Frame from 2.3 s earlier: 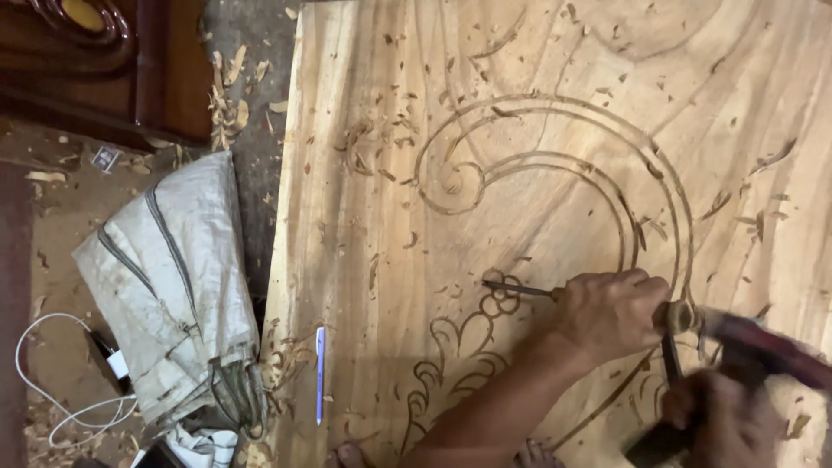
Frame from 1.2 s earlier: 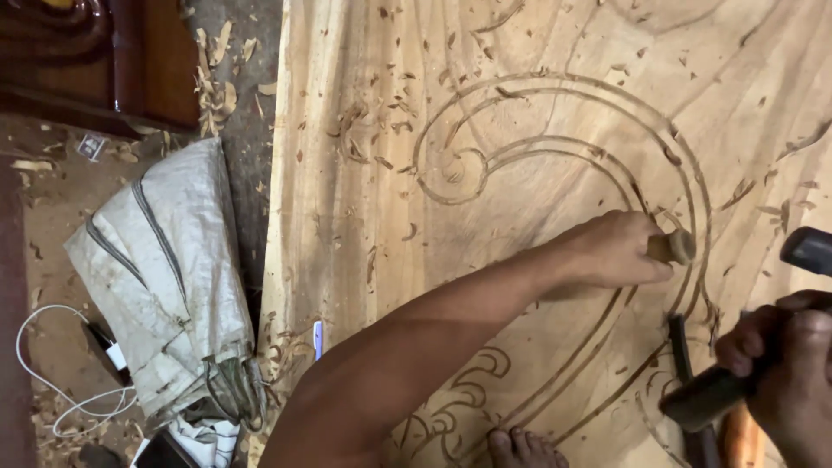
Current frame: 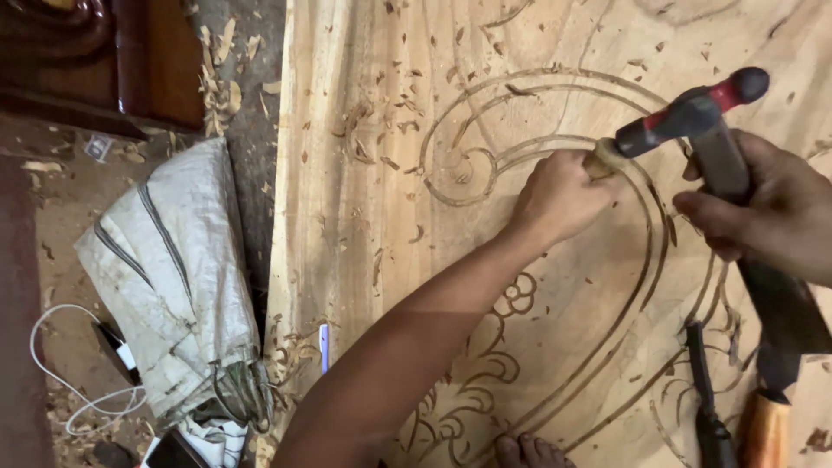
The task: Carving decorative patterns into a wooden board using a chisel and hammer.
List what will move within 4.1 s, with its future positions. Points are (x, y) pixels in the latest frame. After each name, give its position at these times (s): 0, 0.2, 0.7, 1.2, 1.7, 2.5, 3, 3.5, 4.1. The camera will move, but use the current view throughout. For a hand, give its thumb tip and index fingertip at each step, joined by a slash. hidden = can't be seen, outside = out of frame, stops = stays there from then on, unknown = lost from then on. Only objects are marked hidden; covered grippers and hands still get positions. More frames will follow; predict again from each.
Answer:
red and black ball-peen hammer: (725, 175) (766, 113) (635, 82) (522, 95) (467, 65) (377, 143) (406, 202) (593, 360) (586, 378)
narrow wooden-handled carving chisel: (594, 166) (564, 152) (496, 139) (448, 152) (410, 168) (382, 223) (416, 278) (421, 296) (372, 312)
left hand: (616, 177)/(619, 162) (589, 162)/(580, 172) (526, 138)/(525, 150) (468, 134)/(470, 144) (424, 150)/(433, 165) (381, 192)/(390, 195) (364, 220)/(365, 225) (477, 282)/(482, 263) (435, 297)/(426, 281)
right hand: (682, 204)/(693, 180) (706, 126)/(731, 102) (616, 125)/(619, 96) (519, 140)/(521, 109) (453, 111)/(455, 68) (388, 181)/(395, 154) (435, 227)/(415, 209) (564, 372)/(572, 370) (584, 402)/(595, 386)

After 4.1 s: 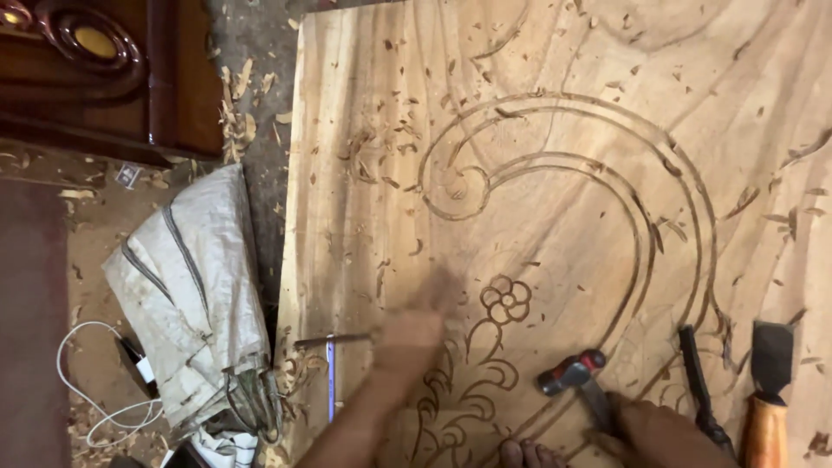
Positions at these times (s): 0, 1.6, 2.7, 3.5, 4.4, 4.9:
red and black ball-peen hammer: (595, 403) (605, 419) (794, 344) (663, 75) (616, 100) (674, 12)
narrow wooden-handled carving chisel: (383, 334) (469, 271) (532, 196) (522, 178) (541, 198) (555, 182)
left hand: (443, 320)/(435, 305) (439, 225)/(445, 242) (562, 157)/(568, 180) (543, 138)/(547, 162) (560, 145)/(560, 158) (581, 132)/(579, 148)
right hand: (593, 427)/(605, 411) outside/(582, 459) (743, 374)/(742, 344) (643, 105)/(619, 72) (649, 108)/(635, 109) (638, 58)/(637, 52)

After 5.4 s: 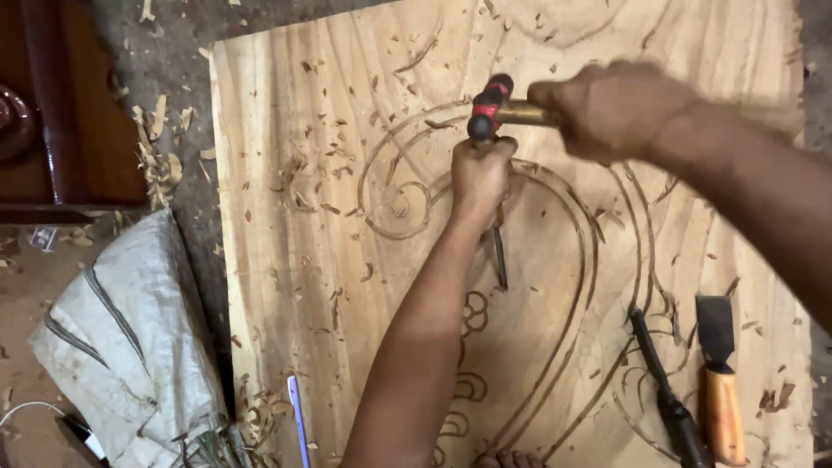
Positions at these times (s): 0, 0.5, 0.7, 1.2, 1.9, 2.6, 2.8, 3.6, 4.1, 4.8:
red and black ball-peen hammer: (546, 113) (613, 26) (585, 129) (668, 81) (693, 94) (725, 122) (646, 192) (686, 173) (748, 197) (770, 219)
narrow wooden-handled carving chisel: (493, 203) (513, 196) (520, 208) (532, 210) (542, 214) (553, 224) (547, 232) (550, 236) (575, 226) (587, 234)
left hand: (510, 141)/(506, 156) (538, 147)/(538, 152) (549, 151)/(545, 165) (567, 163)/(566, 175) (582, 174)/(579, 182) (602, 192)/(597, 187) (599, 195)/(592, 188) (598, 202)/(594, 188) (610, 224)/(610, 209) (621, 244)/(620, 228)
right hand: (548, 102)/(556, 119) (595, 68)/(592, 74) (590, 125)/(595, 135) (644, 125)/(648, 117) (659, 130)/(668, 136) (670, 166)/(679, 159) (653, 197)/(656, 198) (668, 200)/(681, 203) (686, 206)/(695, 216) (696, 229)/(698, 241)

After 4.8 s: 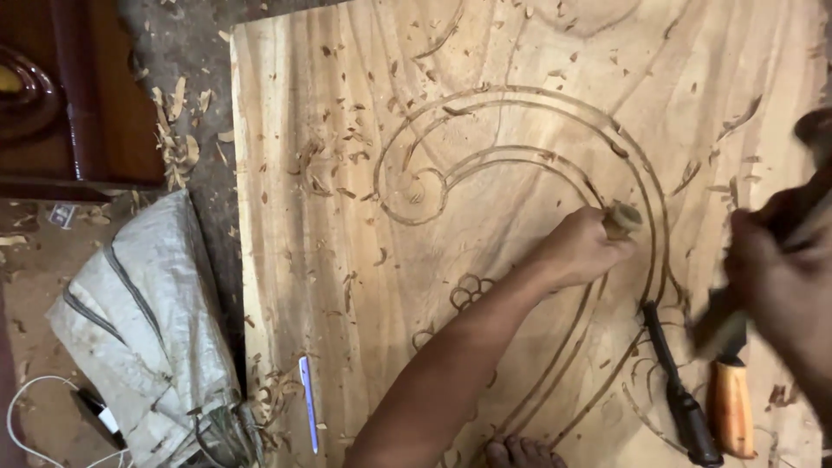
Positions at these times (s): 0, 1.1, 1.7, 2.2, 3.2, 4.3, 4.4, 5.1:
red and black ball-peen hammer: (793, 221) (765, 254) (756, 266) (673, 300) (598, 410) (588, 436) stops
narrow wooden-handled carving chisel: (601, 233) (602, 256) (606, 267) (608, 281) (426, 297) (435, 374) (428, 371) (430, 366)
wide flat chisel with orange handle: (729, 369) (729, 369) (729, 369) (729, 369) (729, 369) (561, 354) (559, 350) (554, 342)
left hand: (635, 244)/(635, 228) (633, 271)/(632, 265) (634, 290)/(633, 285) (635, 299)/(624, 294) (509, 275)/(503, 253) (501, 383)/(515, 307) (498, 382)/(512, 305) (501, 368)/(508, 290)
right hand: (714, 230)/(716, 242) (708, 268)/(711, 279) (710, 300)/(718, 303) (668, 299)/(682, 303) (595, 420)/(603, 394) (549, 359)/(548, 331) (552, 356)/(545, 328) (545, 349)/(536, 320)

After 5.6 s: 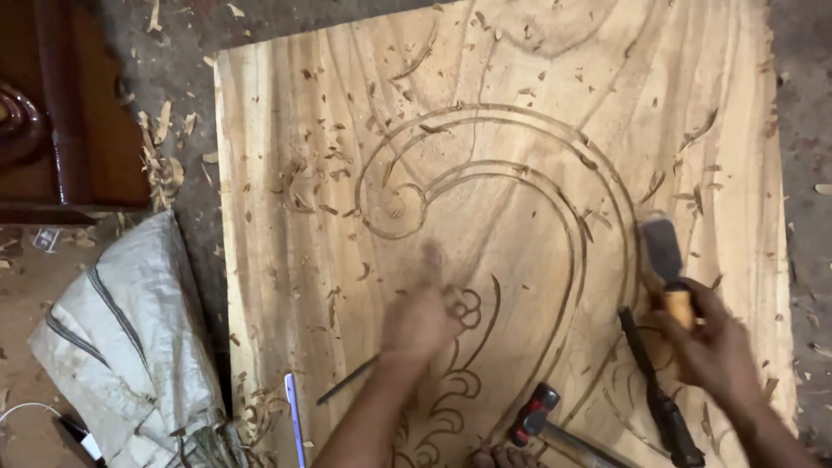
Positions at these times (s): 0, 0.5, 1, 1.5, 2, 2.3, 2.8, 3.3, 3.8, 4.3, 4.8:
red and black ball-peen hammer: (577, 446) (569, 445) (613, 414) (549, 225) (366, 169) (376, 140) (434, 113) (425, 46) (467, 50) (495, 33) (525, 50)
narrow wooden-handled carving chisel: (390, 348) (418, 277) (424, 265) (422, 252) (419, 225) (424, 214) (441, 206) (452, 186) (474, 187) (487, 179) (505, 184)
wide flat chisel with orange handle: (676, 294) (697, 308) stops
left hand: (454, 318)/(422, 245) (386, 243)/(390, 256) (381, 236)/(391, 257) (392, 224)/(406, 246) (386, 188)/(399, 185) (397, 175)/(412, 186) (420, 156)/(422, 163) (445, 134)/(442, 147) (474, 132)/(472, 141) (498, 126)/(496, 135) (528, 131)/(520, 138)
right hand: (658, 318)/(669, 286) (580, 454)/(560, 423) (599, 438)/(596, 397) (578, 223)/(539, 203) (391, 173)/(370, 171) (414, 153)/(390, 149) (471, 128)/(453, 129) (465, 84)/(439, 73) (529, 82)/(497, 80) (536, 72)/(522, 71) (578, 90)/(566, 90)

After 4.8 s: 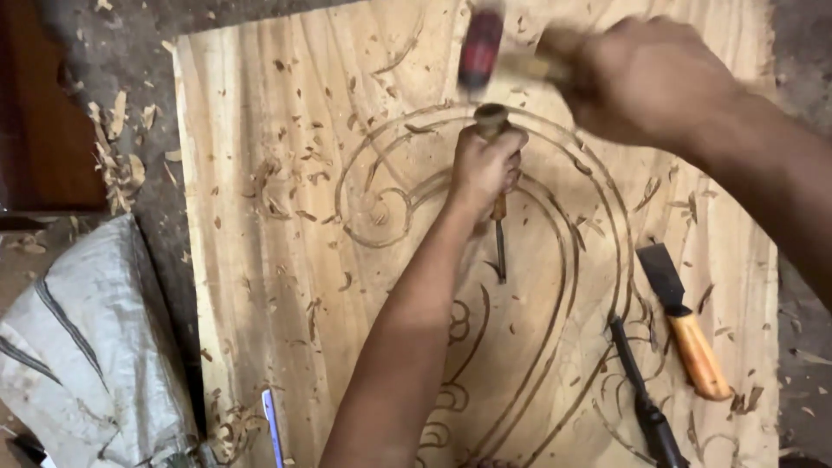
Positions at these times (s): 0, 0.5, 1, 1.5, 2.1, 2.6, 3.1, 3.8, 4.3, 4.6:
red and black ball-peen hammer: (539, 65) (598, 65) (603, 112) (677, 76) (669, 91) (658, 154) (676, 161) (678, 184) (767, 190) (756, 185)
narrow wooden-handled carving chisel: (497, 192) (513, 193) (526, 212) (528, 211) (534, 213) (544, 222) (548, 237) (546, 247) (554, 256) (554, 255)
left hand: (522, 135)/(513, 143) (542, 138)/(531, 152) (559, 152)/(556, 163) (569, 155)/(557, 172) (580, 170)/(572, 183) (587, 185)/(582, 194) (595, 199)/(593, 204) (602, 213)/(600, 211) (614, 226)/(607, 232) (613, 237)/(600, 243)
right hand: (580, 97)/(566, 94) (593, 86)/(596, 76) (627, 136)/(612, 124) (638, 107)/(649, 119) (660, 146)/(651, 147) (668, 159)/(669, 153) (675, 199)/(678, 199) (659, 230)/(676, 216) (711, 204)/(719, 220) (699, 235)/(711, 223)

